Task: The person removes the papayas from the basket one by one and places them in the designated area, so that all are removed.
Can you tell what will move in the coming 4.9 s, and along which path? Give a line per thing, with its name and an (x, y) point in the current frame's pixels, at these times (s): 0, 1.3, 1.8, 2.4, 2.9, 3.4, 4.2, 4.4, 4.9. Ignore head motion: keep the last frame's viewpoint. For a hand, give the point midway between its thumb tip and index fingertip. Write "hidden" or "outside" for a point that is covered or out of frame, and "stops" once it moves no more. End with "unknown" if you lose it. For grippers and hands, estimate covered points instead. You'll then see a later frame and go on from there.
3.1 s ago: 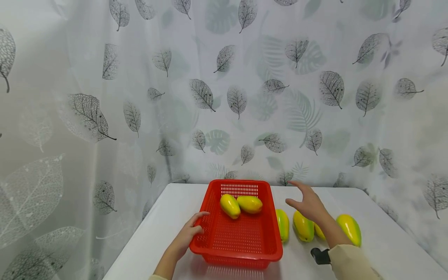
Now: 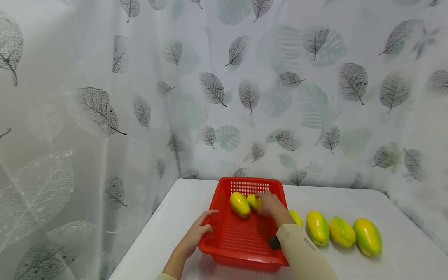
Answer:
yellow-green papaya: (255, 202) (253, 209) (252, 207) (255, 202) (259, 193) (270, 188) (308, 223) (315, 239) (315, 260)
right hand: (259, 205) (256, 209) (254, 206) (258, 201) (263, 192) (277, 188) (316, 221) (322, 237) (321, 261)

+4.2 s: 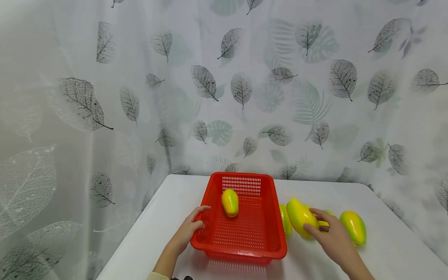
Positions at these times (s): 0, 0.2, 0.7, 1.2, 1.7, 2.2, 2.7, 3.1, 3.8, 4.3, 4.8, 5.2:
yellow-green papaya: (302, 219) (309, 234) (308, 254) (307, 254) (314, 250) stops
right hand: (307, 216) (312, 231) (311, 254) (310, 252) (307, 236) (274, 202) (249, 185) (243, 184) (242, 186) (241, 189) (240, 190) (239, 191)

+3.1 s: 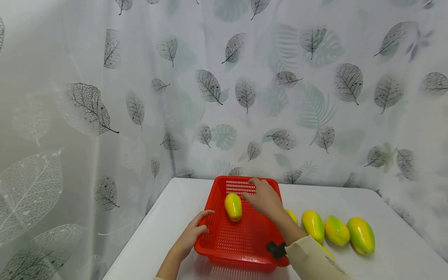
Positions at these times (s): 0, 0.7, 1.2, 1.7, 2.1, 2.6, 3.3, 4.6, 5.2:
right hand: (247, 188) (246, 190) (245, 193) (244, 194) (243, 196) (237, 199) (234, 204) (228, 207) (227, 206)

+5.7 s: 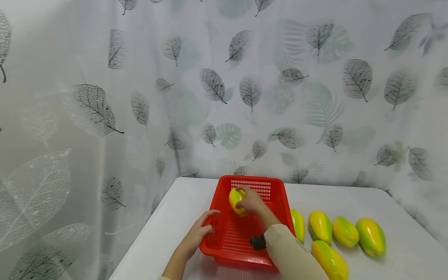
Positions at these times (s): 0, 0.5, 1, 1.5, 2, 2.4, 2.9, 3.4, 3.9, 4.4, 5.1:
yellow-green papaya: (238, 201) (241, 199) (252, 195) (270, 196) (295, 202) (314, 213) (335, 226) (351, 244) (358, 263) (359, 272) (365, 273)
right hand: (237, 198) (241, 195) (252, 191) (271, 194) (296, 200) (315, 208) (336, 220) (350, 240) (357, 260) (356, 268) (363, 261)

